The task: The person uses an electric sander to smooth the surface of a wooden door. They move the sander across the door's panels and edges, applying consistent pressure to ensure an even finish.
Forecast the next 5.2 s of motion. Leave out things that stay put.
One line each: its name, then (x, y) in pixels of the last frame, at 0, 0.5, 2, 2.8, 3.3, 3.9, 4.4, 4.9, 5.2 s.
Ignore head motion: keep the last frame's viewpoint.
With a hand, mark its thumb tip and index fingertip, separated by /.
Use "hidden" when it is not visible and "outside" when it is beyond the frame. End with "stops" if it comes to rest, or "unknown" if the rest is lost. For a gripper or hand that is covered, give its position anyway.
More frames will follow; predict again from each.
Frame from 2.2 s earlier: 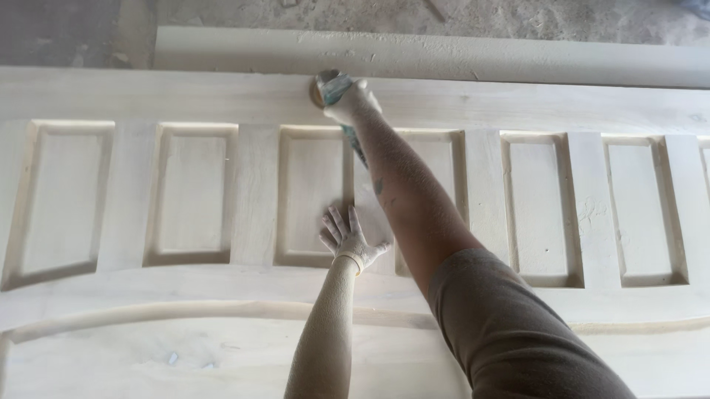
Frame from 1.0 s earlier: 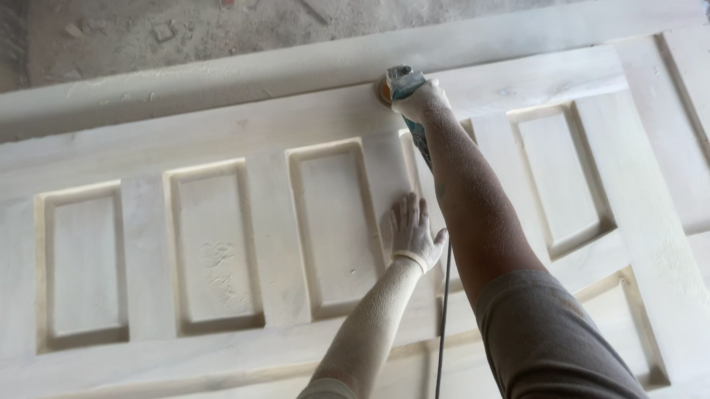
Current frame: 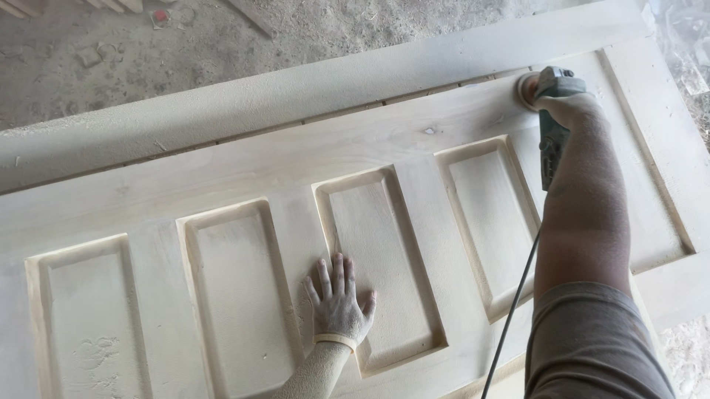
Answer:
teal corded electric sander: (557, 116) (454, 127) (66, 200) outside outside (27, 233) (144, 188) (208, 152) (270, 138)
left hand: (373, 289)/(347, 254) (381, 265)/(356, 229) outside outside outside outside outside (156, 298)/(117, 277) (273, 269)/(235, 238)
right hand: (530, 102)/(559, 92) (428, 119)/(459, 99) (28, 213)/(54, 172) outside outside outside/(18, 199) (105, 197)/(147, 149) (175, 154)/(210, 120) (242, 138)/(250, 108)

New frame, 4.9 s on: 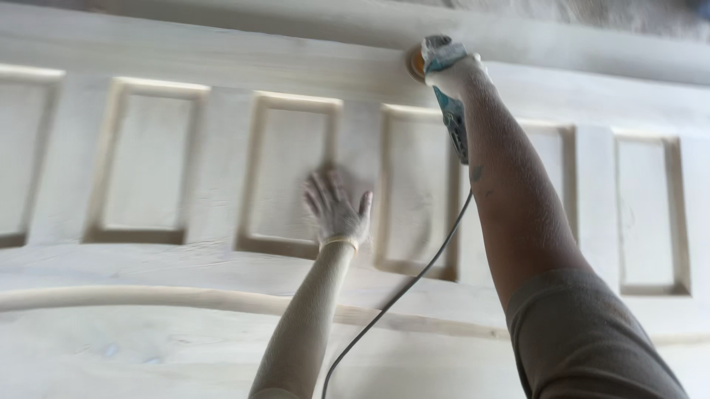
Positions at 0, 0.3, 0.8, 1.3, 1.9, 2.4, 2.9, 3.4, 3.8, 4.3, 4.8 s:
teal corded electric sander: (447, 91) (504, 92) (643, 112) outside (673, 151) (634, 144) (702, 155) (653, 150) (665, 148) outside (609, 138)
left hand: (371, 193)/(337, 169) (467, 201)/(439, 167) (612, 236)/(590, 198) (592, 241)/(573, 205) (597, 249)/(577, 212) (594, 251)/(575, 214) (594, 251)/(576, 214) (589, 251)/(571, 214) (589, 249)/(571, 213) (594, 246)/(575, 209) (598, 232)/(583, 203)
right hand: (428, 84)/(456, 67) (486, 85)/(495, 65) (630, 101)/(633, 88) outside (654, 142)/(675, 130) (621, 143)/(648, 137) (690, 148)/outside (637, 149)/(668, 135) (654, 146)/(678, 127) outside (594, 128)/(624, 117)

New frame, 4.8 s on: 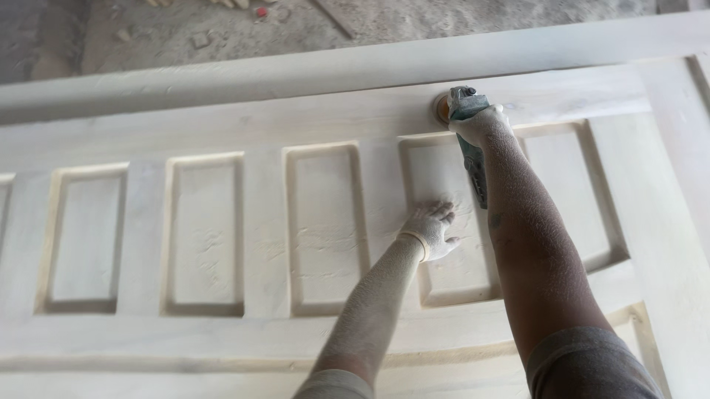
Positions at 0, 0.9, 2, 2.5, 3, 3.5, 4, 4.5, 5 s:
teal corded electric sander: (470, 135) (298, 175) (21, 164) (38, 145) (151, 174) (309, 269) (405, 386) outside outside
left hand: (461, 239)/(452, 208) (34, 397)/outside (25, 367)/outside (30, 369)/outside (50, 384)/(9, 378) (73, 388)/(44, 386) outside/(289, 381) outside outside
right hand: (450, 128)/(485, 111) (267, 171)/(304, 145) outside/(9, 126) (11, 153)/(34, 121) (123, 176)/(146, 147) (285, 254)/(295, 234) (386, 381)/(406, 357) outside outside

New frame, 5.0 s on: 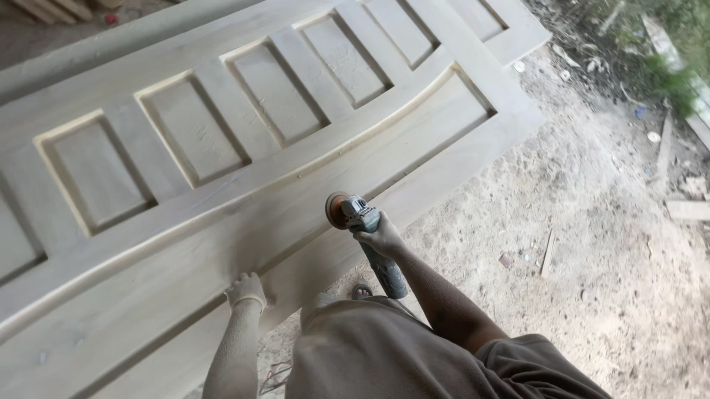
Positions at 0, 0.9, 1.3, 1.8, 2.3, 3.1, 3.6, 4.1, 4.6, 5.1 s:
teal corded electric sander: (369, 237) (374, 209) (404, 192) (433, 183) (345, 229) (286, 244) (371, 200) (432, 162) (457, 131) (480, 126)
left hand: (271, 304)/(253, 276) (339, 268)/(319, 257) (340, 266)/(322, 254) (309, 262)/(288, 266) (281, 292)/(261, 294) (250, 308)/(218, 308) (323, 283)/(300, 268) (346, 255)/(325, 238) (359, 236)/(336, 222) (363, 234)/(340, 221)
right hand: (357, 238)/(371, 219) (373, 224)/(378, 201) (392, 198)/(405, 175) (419, 183)/(440, 166) (339, 241)/(348, 216) (287, 258)/(291, 231) (361, 205)/(376, 183) (420, 163)/(441, 150) (446, 130)/(467, 122) (468, 123)/(485, 116)

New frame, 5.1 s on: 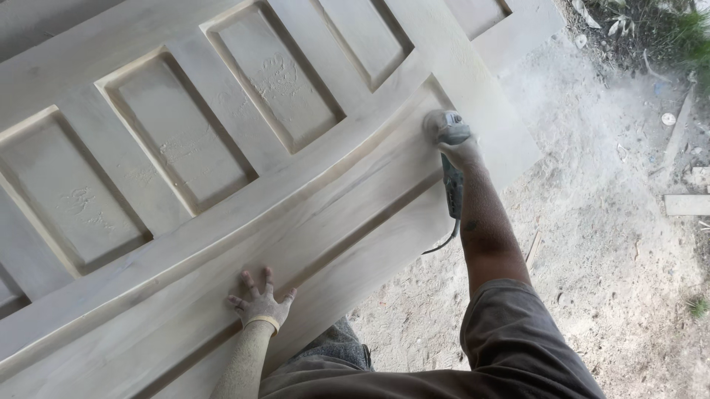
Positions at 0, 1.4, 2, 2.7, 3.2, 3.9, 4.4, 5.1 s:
teal corded electric sander: (451, 151) (254, 293) (185, 313) (269, 313) (155, 374) outside outside outside
left hand: (292, 290)/(267, 268) (125, 375)/(97, 359) (103, 373)/(67, 375) (161, 392)/(135, 373) outside outside outside outside
right hand: (436, 148)/(461, 135) (239, 308)/(270, 273) (176, 333)/(198, 292) (250, 327)/(281, 282) (134, 389)/(155, 342) outside outside outside

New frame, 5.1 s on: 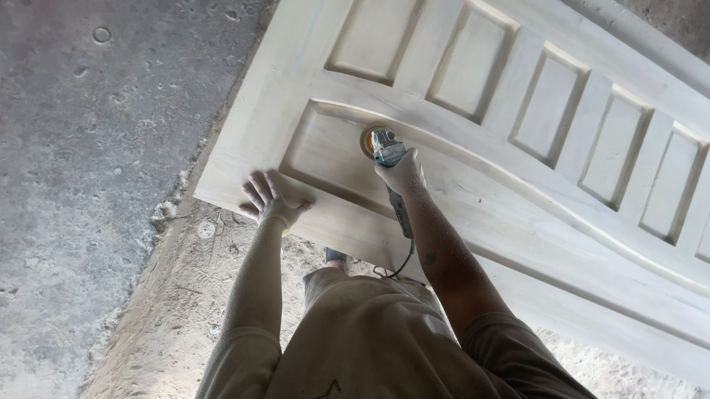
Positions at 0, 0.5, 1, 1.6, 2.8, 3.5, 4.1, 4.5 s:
teal corded electric sander: (390, 166) (454, 193) (521, 222) (574, 235) (557, 274) (671, 314) outside outside
left hand: (315, 205)/(263, 170) (323, 204)/(271, 171) (385, 225)/(369, 205) (443, 239)/(434, 213) (464, 226)/(440, 197) (554, 266)/(543, 231) (615, 296)/(597, 253) (613, 295)/(594, 254)
right hand: (377, 168)/(406, 156) (440, 190)/(469, 185) (510, 219)/(536, 216) (567, 232)/(592, 232) (546, 285)/(564, 277) (660, 315)/(674, 319) outside outside

